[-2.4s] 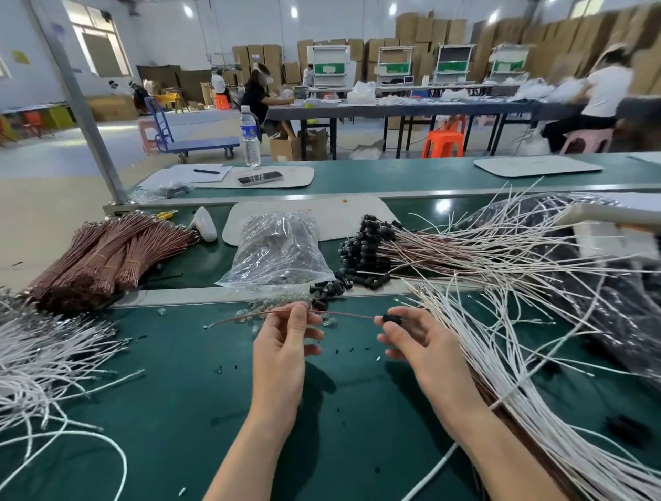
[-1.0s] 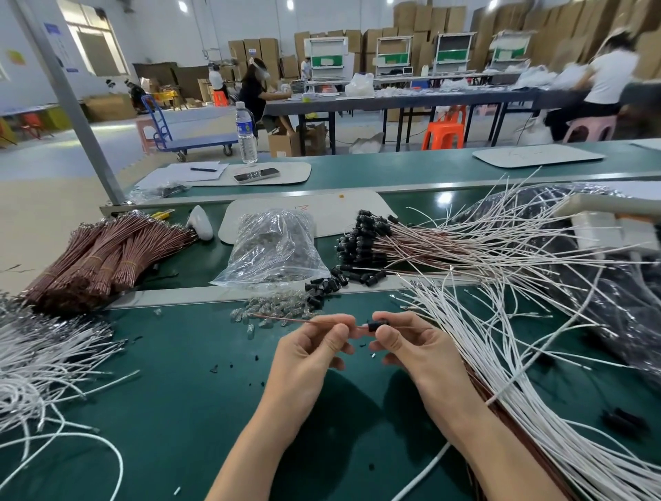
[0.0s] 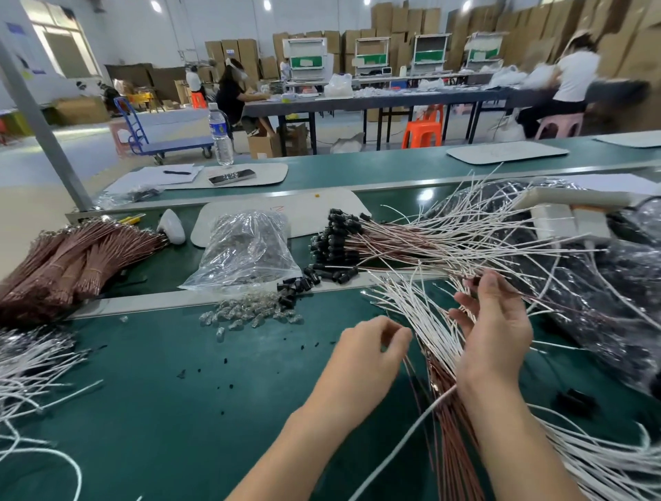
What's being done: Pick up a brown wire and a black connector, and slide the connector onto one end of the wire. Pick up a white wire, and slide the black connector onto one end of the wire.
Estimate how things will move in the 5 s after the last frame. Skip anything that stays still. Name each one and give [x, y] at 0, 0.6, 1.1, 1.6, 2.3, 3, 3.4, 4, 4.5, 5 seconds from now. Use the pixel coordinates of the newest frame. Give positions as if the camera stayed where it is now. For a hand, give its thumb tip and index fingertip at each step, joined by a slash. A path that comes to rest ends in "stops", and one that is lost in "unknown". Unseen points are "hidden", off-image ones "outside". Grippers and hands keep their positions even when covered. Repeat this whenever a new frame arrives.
brown wire: [537, 302] [548, 303] [548, 300] [400, 296] [383, 302] [434, 296] [429, 288] [428, 285] [415, 289] [390, 305]
black connector: [475, 283] [472, 285] [467, 284] [363, 310] [365, 314] [403, 298] [406, 299] [408, 298] [389, 301] [368, 309]
white wire: hidden hidden [421, 300] [277, 294] [290, 326] [238, 327] [245, 320] [242, 319] [207, 335] [225, 328]
left hand: [407, 329]/[405, 348] [426, 329]/[428, 352] [404, 280]/[408, 286] [241, 296]/[246, 293] [307, 309]/[322, 312] [279, 313]/[294, 323] [273, 313]/[285, 324] [275, 313]/[286, 325] [269, 307]/[281, 315] [260, 307]/[272, 314]
right hand: [493, 275]/[488, 273] [489, 278]/[484, 276] [483, 276]/[478, 274] [369, 309]/[358, 298] [372, 309]/[361, 302] [412, 291]/[397, 287] [414, 291]/[397, 286] [416, 286]/[397, 281] [393, 298]/[379, 286] [367, 314]/[358, 297]

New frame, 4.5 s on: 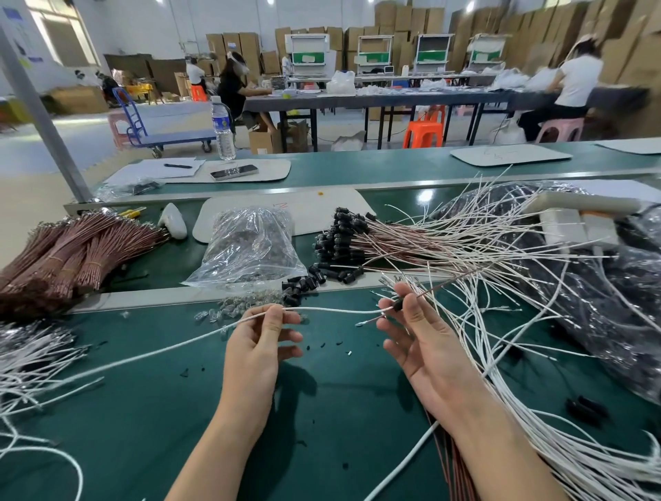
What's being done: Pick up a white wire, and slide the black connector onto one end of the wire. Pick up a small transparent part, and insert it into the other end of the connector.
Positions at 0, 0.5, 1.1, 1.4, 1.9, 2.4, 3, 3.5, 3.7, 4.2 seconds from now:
brown wire: [426, 291] [400, 307] [398, 312] [395, 312] [373, 315] [356, 298] [359, 297] [400, 313] stops
black connector: [399, 303] [378, 310] [357, 323] [347, 322] [334, 323] [306, 309] [311, 309] [362, 311] stops
white wire: [212, 333] [230, 327] [311, 328] [323, 325] [344, 318] [373, 293] [371, 289] [410, 307] stops
left hand: [276, 306]/[287, 314] [266, 306]/[278, 313] [337, 326]/[344, 330] [331, 323]/[337, 328] [335, 327]/[338, 325] [304, 316]/[310, 308] [310, 315]/[312, 302] [330, 324]/[330, 313] [323, 321]/[326, 312] [327, 324]/[335, 317]
right hand: [403, 300]/[389, 287] [377, 316]/[368, 298] [353, 332]/[340, 310] [366, 315]/[353, 311] [389, 306]/[380, 304] [475, 277]/[464, 280] [396, 298]/[382, 295] [377, 310]/[365, 301] stops

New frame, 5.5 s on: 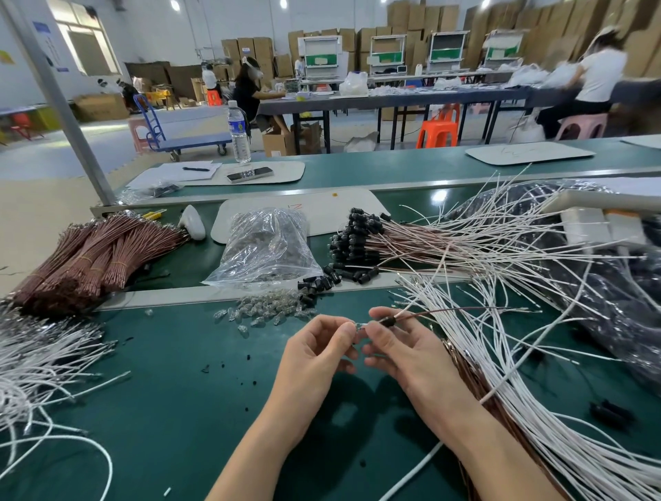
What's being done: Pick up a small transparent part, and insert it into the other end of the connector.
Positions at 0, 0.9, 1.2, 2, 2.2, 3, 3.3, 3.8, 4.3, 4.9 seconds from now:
black connector: [387, 321] [390, 320] [390, 319] [388, 319] [389, 319] [401, 313] stops
white wire: [423, 291] [421, 285] [419, 282] [417, 279] [417, 280] [426, 277] stops
small transparent part: hidden hidden hidden hidden hidden [330, 317] [356, 328] [364, 329] stops
left hand: [352, 327]/[358, 333] [354, 330]/[363, 341] [356, 331]/[364, 341] [354, 332]/[361, 340] [355, 330]/[363, 337] [332, 320]/[332, 304] [361, 333]/[357, 313] [367, 333]/[363, 318] stops
right hand: [372, 325]/[367, 313] [367, 331]/[368, 315] [366, 332]/[367, 315] [365, 325]/[356, 332] [365, 327]/[357, 327] [381, 320]/[372, 324] [379, 319]/[369, 321] stops

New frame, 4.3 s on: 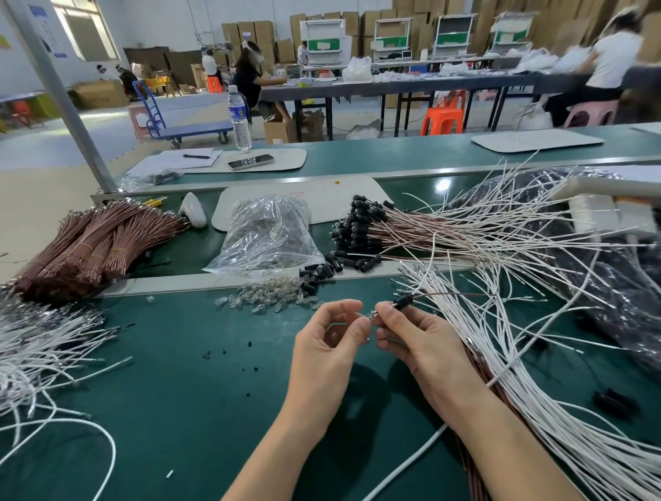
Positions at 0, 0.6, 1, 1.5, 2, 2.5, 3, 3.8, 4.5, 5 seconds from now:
left hand: [368, 320]/[364, 307] [368, 319]/[362, 309] [371, 321]/[363, 318] [369, 322]/[363, 321] [369, 323]/[364, 320] [369, 325]/[364, 321] [367, 325]/[362, 323] [377, 331]/[375, 314] [365, 325]/[362, 320] [366, 328]/[364, 324]

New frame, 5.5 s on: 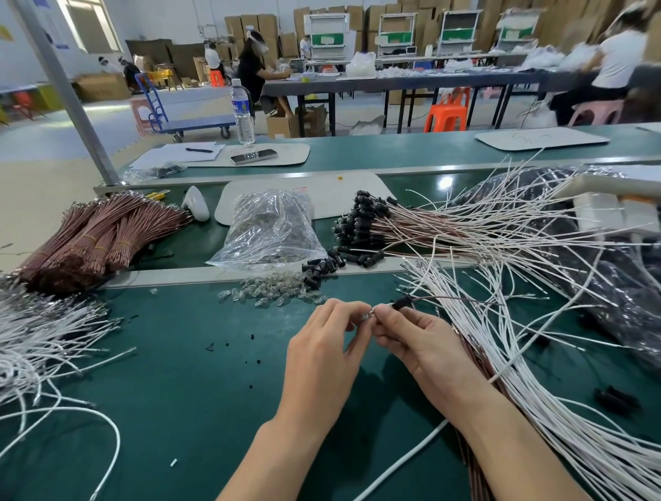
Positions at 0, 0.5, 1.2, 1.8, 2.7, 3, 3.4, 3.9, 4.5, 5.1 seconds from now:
black connector: [402, 303] [400, 298] [376, 309] [380, 308] [372, 315] [368, 307] [348, 317] [351, 321] [357, 316] [357, 317]
white wire: [430, 263] [427, 260] [418, 268] [421, 268] [422, 277] [424, 280] [424, 289] [422, 298] [421, 297] [423, 311]
left hand: [372, 321]/[370, 315] [370, 317]/[368, 311] [365, 321]/[365, 311] [370, 322]/[374, 308] [368, 327]/[370, 315] [359, 317]/[361, 303] [370, 312]/[346, 326] [365, 317]/[344, 345] [374, 318]/[368, 326] [375, 318]/[354, 337]
right hand: [379, 308]/[368, 312] [384, 301]/[366, 305] [387, 303]/[370, 302] [390, 302]/[373, 300] [382, 316]/[368, 309] [390, 302]/[380, 298] [372, 312]/[374, 308] [378, 315]/[375, 314] [389, 298]/[380, 296] [382, 304]/[366, 308]

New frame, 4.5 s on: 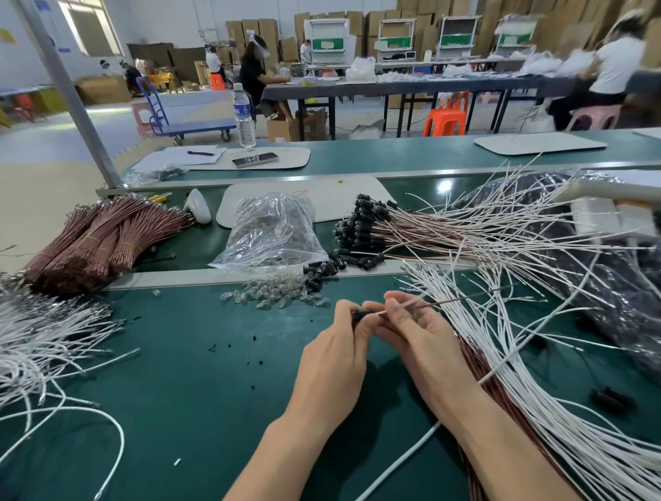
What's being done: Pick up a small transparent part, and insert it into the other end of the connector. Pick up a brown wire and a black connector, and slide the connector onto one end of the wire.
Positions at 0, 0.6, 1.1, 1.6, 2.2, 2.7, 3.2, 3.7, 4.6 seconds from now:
brown wire: [432, 304] [434, 309] [431, 310] [357, 270] [423, 254] hidden hidden hidden hidden
black connector: [358, 317] [358, 318] [355, 321] [274, 280] hidden hidden hidden hidden hidden
white wire: [421, 299] [423, 313] [427, 317] [362, 268] [426, 256] hidden hidden hidden hidden
white wire: hidden hidden hidden hidden hidden hidden [473, 342] [377, 267] [219, 298]
left hand: [375, 319]/[369, 328] [376, 319]/[355, 338] [368, 319]/[355, 342] [284, 276]/[296, 296] [389, 255]/[381, 275] [456, 311]/[440, 327] [434, 283]/[437, 308] [270, 216]/[286, 221] [260, 283]/[273, 287]
right hand: [390, 300]/[380, 298] [383, 305]/[367, 309] [377, 307]/[361, 312] [426, 263]/[411, 266] [465, 238]/[461, 248] [480, 255]/[464, 247] [453, 273]/[439, 266] [405, 283]/[393, 287] [305, 285]/[308, 278]

